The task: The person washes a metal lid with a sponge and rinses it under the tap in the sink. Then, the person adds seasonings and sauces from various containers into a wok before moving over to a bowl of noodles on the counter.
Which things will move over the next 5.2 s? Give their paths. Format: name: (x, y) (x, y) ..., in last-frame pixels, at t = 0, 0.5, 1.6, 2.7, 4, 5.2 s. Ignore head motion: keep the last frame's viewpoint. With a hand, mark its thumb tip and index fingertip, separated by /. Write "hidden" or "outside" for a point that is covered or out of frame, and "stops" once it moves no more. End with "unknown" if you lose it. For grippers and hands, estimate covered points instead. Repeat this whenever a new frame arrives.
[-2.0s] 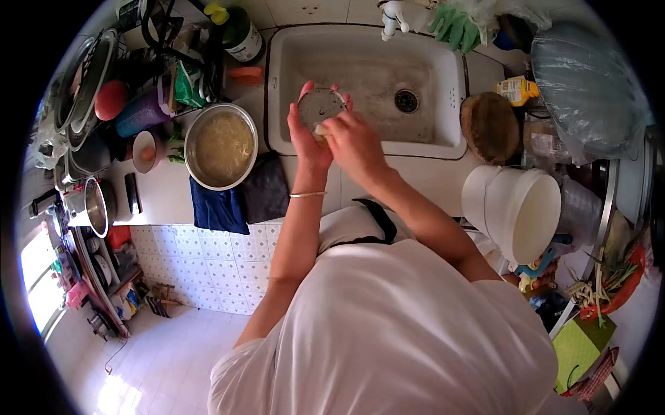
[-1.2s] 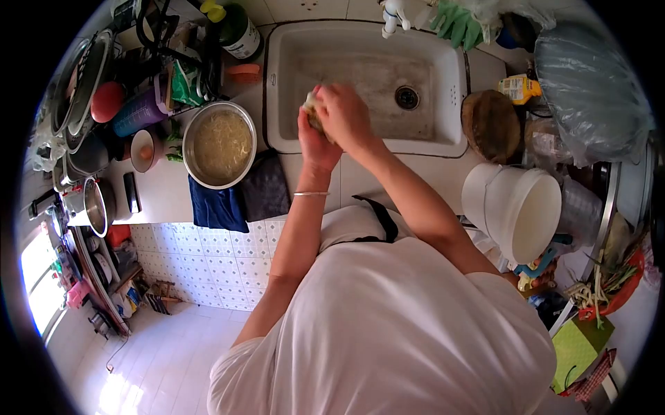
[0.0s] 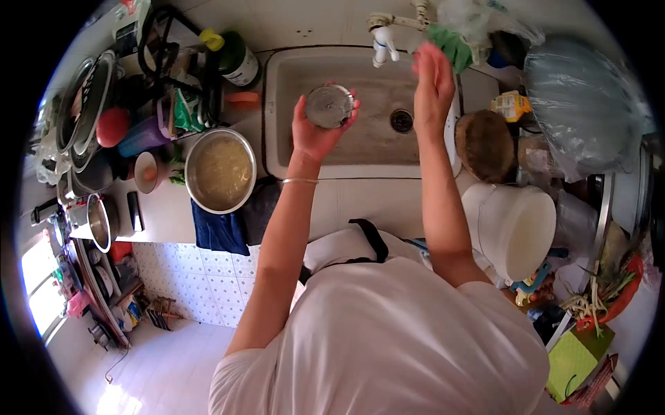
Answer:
small round metal lid: (329, 106) (376, 78) (374, 85) (371, 84) (361, 69) (358, 67)
yellowish dish sponge: (321, 137) (308, 131) stops
left hand: (301, 95)/(331, 83) (358, 60)/(387, 61) (350, 82)/(357, 78) (362, 87)/(361, 72) (357, 78)/(347, 66) (344, 76)/(340, 68)
right hand: (411, 56)/(416, 44) (408, 49)/(393, 36) (384, 77)/(380, 74) (376, 82)/(371, 73) (379, 73)/(379, 62) (365, 79)/(365, 69)

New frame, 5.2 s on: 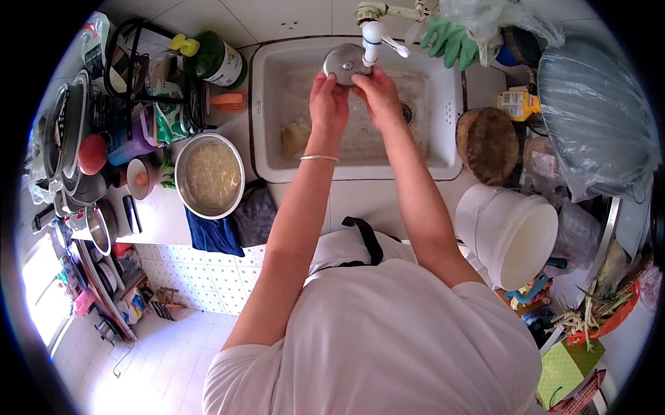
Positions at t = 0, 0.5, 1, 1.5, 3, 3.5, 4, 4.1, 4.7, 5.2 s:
small round metal lid: (347, 64) (352, 62) (350, 66) (354, 66) (353, 77) (354, 81) (351, 81) (356, 83) (359, 70) (358, 74)
left hand: (332, 75)/(328, 66) (340, 77)/(336, 67) (343, 83)/(332, 71) (349, 85)/(336, 71) (347, 91)/(337, 81) (349, 92)/(340, 80) (341, 87)/(341, 79) (341, 85)/(344, 78) (344, 59)/(370, 59) (345, 58)/(367, 57)
right hand: (355, 78)/(355, 66) (354, 83)/(356, 76) (356, 83)/(357, 79) (358, 83)/(359, 79) (358, 78)/(358, 71) (358, 71)/(355, 67) (361, 76)/(356, 68) (366, 79)/(361, 69) (370, 88)/(368, 71) (384, 66)/(375, 60)

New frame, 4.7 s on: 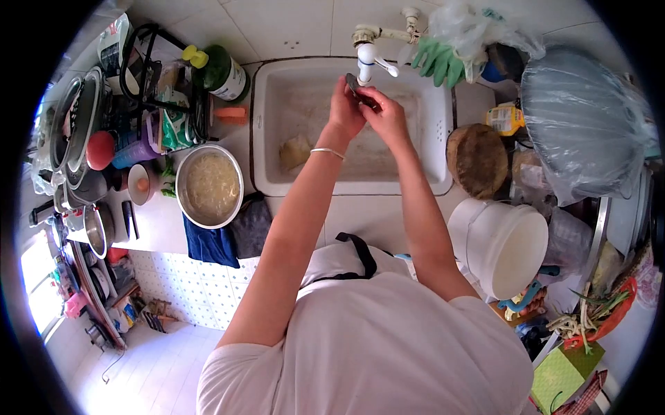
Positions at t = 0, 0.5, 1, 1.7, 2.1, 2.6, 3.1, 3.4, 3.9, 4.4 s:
small round metal lid: (354, 89) (354, 92) (360, 98) (337, 118) (324, 141) (365, 157) (356, 156) (350, 117) (373, 115) (347, 186)
white tap lever: (388, 66) (388, 66) (389, 67) (367, 71) stops
left hand: (341, 78)/(365, 79) (342, 78)/(363, 77) (344, 74)/(359, 81) (318, 101)/(331, 104) (310, 129)/(307, 127) (339, 179)/(329, 158) (335, 171)/(332, 153) (375, 179)/(371, 153) (396, 198)/(397, 165) (297, 257)/(295, 242)
right hand: (365, 106)/(362, 89) (377, 85)/(369, 80) (391, 68)/(392, 78) (375, 95)/(376, 66) (325, 145)/(338, 135) (365, 149)/(368, 148) (357, 135)/(360, 126) (387, 124)/(368, 119) (400, 130)/(389, 119) (347, 166)/(354, 156)

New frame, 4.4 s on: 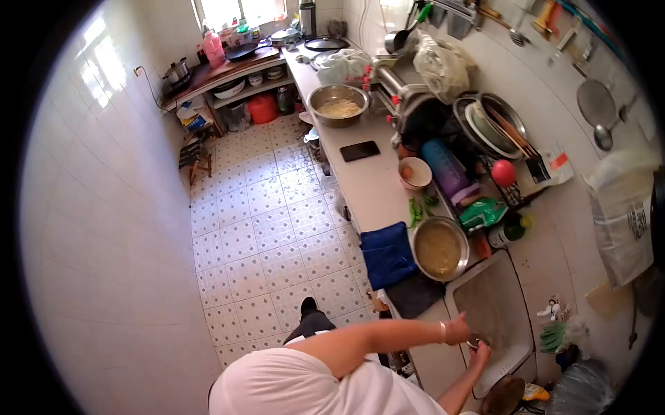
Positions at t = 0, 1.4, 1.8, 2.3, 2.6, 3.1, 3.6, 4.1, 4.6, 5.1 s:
small round metal lid: (475, 342) (270, 50) (283, 34) (288, 43) (287, 41) (289, 44) (289, 45) (264, 14) (250, 23) (251, 22)
small steel seasoning cup: hidden (290, 47) (290, 47) (290, 47) (290, 47) (289, 47) (289, 48) (263, 16) (250, 25) (250, 24)
left hand: (469, 340)/(484, 334) (253, 51)/(255, 50) (231, 42)/(233, 41) (215, 58)/(215, 59) (219, 57)/(219, 59) (217, 61)/(217, 62) (216, 64)/(216, 65) (216, 66)/(216, 66) (211, 76)/(210, 78) (215, 72)/(215, 73)
right hand: (493, 335)/(495, 335) (271, 49)/(273, 49) (284, 34)/(285, 33) (289, 43)/(289, 42) (289, 41)/(290, 39) (286, 48)/(289, 42) (288, 49)/(291, 42) (265, 17)/(262, 12) (251, 26)/(250, 22) (252, 25)/(249, 21)

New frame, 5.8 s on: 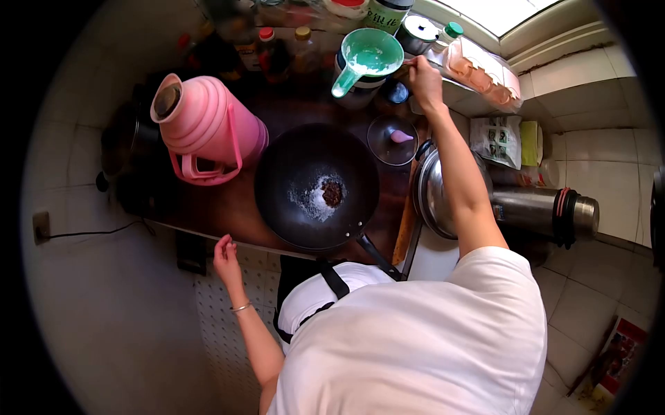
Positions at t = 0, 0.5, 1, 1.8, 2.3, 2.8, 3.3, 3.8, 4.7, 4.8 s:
yellow and red spice box: (405, 71) (390, 226) (416, 268) (397, 267) (378, 227) (353, 217) (357, 214) (359, 218) (405, 115) (413, 109)
left hand: (229, 242)/(228, 235) (379, 241)/(372, 200) (404, 278)/(408, 256) (388, 275)/(407, 273) (306, 264)/(298, 263) (270, 238)/(258, 228) (274, 240)/(262, 231) (275, 242)/(262, 233) (276, 246)/(256, 227) (276, 247)/(256, 226)
right hand: (413, 67)/(415, 65) (425, 230)/(417, 224) (430, 283)/(433, 279) (412, 270)/(406, 256) (382, 247)/(386, 233) (360, 235)/(362, 220) (363, 233)/(366, 220) (366, 233)/(368, 220) (401, 120)/(417, 123) (410, 112)/(425, 117)

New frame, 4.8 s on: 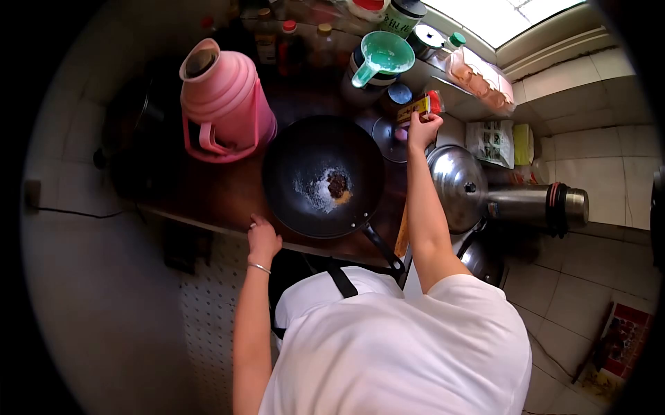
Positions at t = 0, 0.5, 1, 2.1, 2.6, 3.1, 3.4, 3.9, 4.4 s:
yellow and red spice box: (418, 108) (423, 99) (422, 92) (415, 92) stops
pink thermos flask: (226, 102) (226, 102) (226, 102) (211, 99) (176, 130) stops
spice shaker with orange flip cap: hidden hidden (342, 61) hidden (329, 72) (270, 100) (258, 163) (338, 209) (336, 205)
left hand: (278, 238)/(258, 216) (280, 237)/(258, 216) (280, 236)/(258, 216) (186, 136)/(201, 129) (152, 156)/(168, 152) (222, 194)/(221, 168) (271, 176)/(255, 147) (333, 216)/(340, 223) (332, 217)/(345, 229)
right hand: (416, 110)/(429, 116) (410, 98)/(434, 101) (429, 90)/(437, 84) (330, 78)/(351, 58) (328, 76)/(341, 69) (277, 108)/(282, 98) (279, 169)/(282, 148) (337, 224)/(350, 209) (338, 217)/(346, 204)

